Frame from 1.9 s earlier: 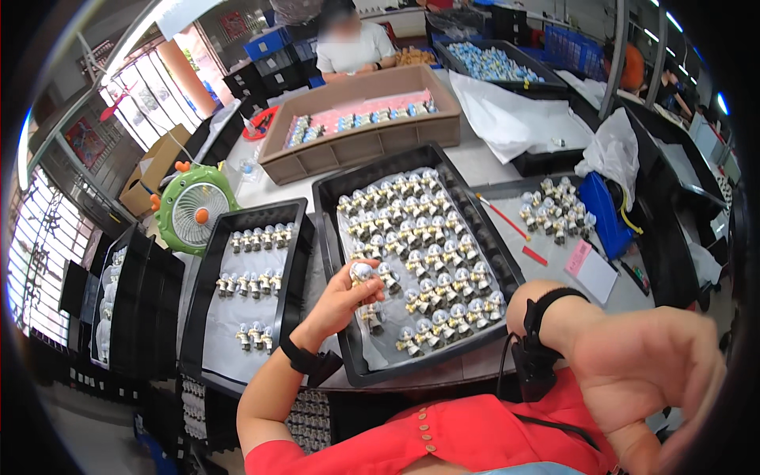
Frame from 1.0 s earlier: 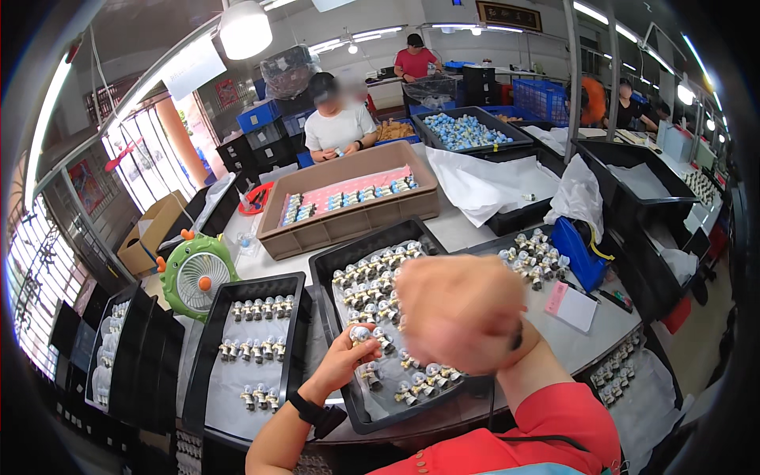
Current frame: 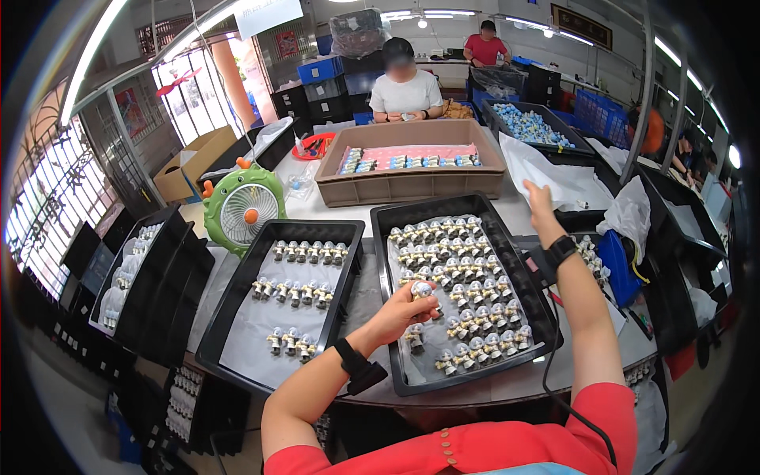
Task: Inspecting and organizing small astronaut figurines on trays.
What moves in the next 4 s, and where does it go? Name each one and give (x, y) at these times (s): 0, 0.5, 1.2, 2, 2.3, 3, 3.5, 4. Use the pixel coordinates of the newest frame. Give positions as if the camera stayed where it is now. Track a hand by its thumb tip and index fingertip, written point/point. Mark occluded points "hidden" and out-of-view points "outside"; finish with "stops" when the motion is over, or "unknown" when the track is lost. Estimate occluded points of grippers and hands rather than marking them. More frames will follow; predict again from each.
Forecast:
left hand: (433, 296)/(434, 286) (421, 306)/(429, 295) (423, 295)/(425, 291) stops
right hand: (519, 177)/(534, 183) (282, 309)/(270, 280) (424, 270)/(418, 269) (424, 281)/(417, 279) unknown

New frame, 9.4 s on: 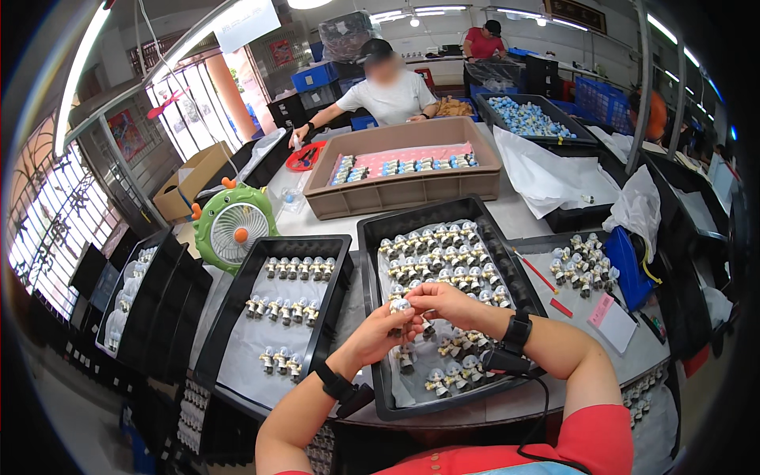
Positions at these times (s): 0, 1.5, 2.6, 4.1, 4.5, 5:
left hand: (410, 309)/(417, 309) (412, 313)/(419, 306) (413, 317)/(414, 291) (414, 316)/(411, 291) (414, 315)/(412, 291) (410, 316)/(404, 286)

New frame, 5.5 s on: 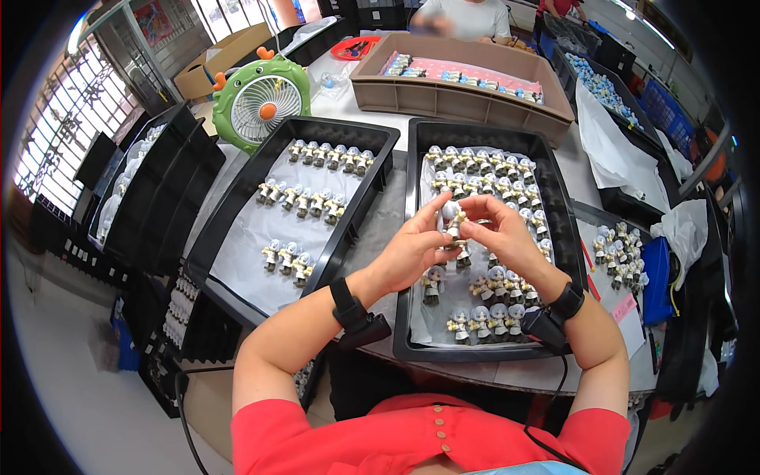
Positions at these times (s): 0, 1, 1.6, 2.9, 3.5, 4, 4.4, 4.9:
small white and gold figurine: (452, 221) (450, 222) (452, 221) (450, 218) (449, 218) (448, 219) (437, 219) (436, 219)
left hand: (450, 236)/(450, 195) (448, 230)/(453, 201) (448, 223)/(451, 200) (446, 219)/(446, 194) (452, 230)/(448, 196) (454, 229)/(446, 196) (443, 233)/(440, 197) (439, 232)/(434, 196)
right hand: (464, 225)/(460, 207) (462, 238)/(461, 226) (466, 222)/(465, 209) (461, 232)/(456, 221) (460, 233)/(456, 223) (459, 234)/(456, 224) (447, 238)/(444, 225) (443, 233)/(442, 225)

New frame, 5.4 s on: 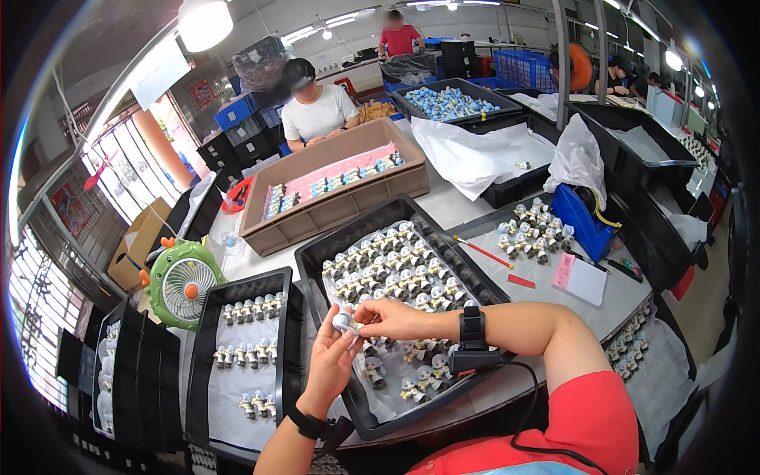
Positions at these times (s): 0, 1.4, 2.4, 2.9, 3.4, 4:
right hand: (360, 334)/(355, 324) (363, 330)/(359, 321) (366, 314)/(356, 321) (363, 305)/(352, 325) stops

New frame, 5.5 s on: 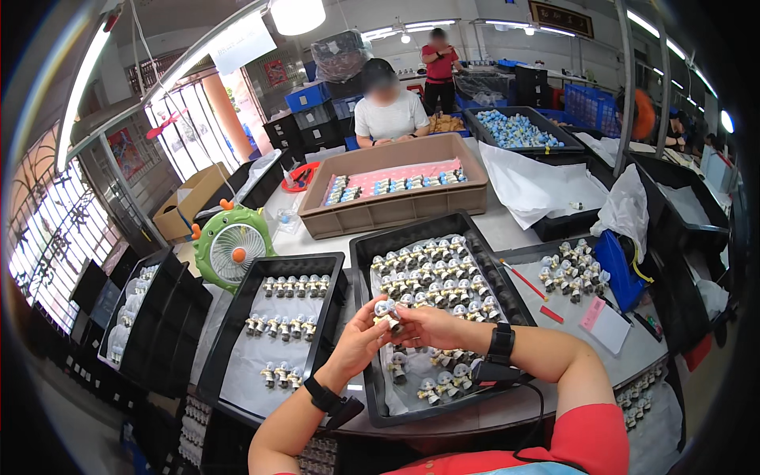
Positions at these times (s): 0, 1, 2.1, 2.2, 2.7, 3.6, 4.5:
right hand: (397, 305)/(392, 325) (405, 303)/(397, 322) (406, 300)/(399, 319) (407, 302)/(402, 319) (404, 307)/(401, 295) stops

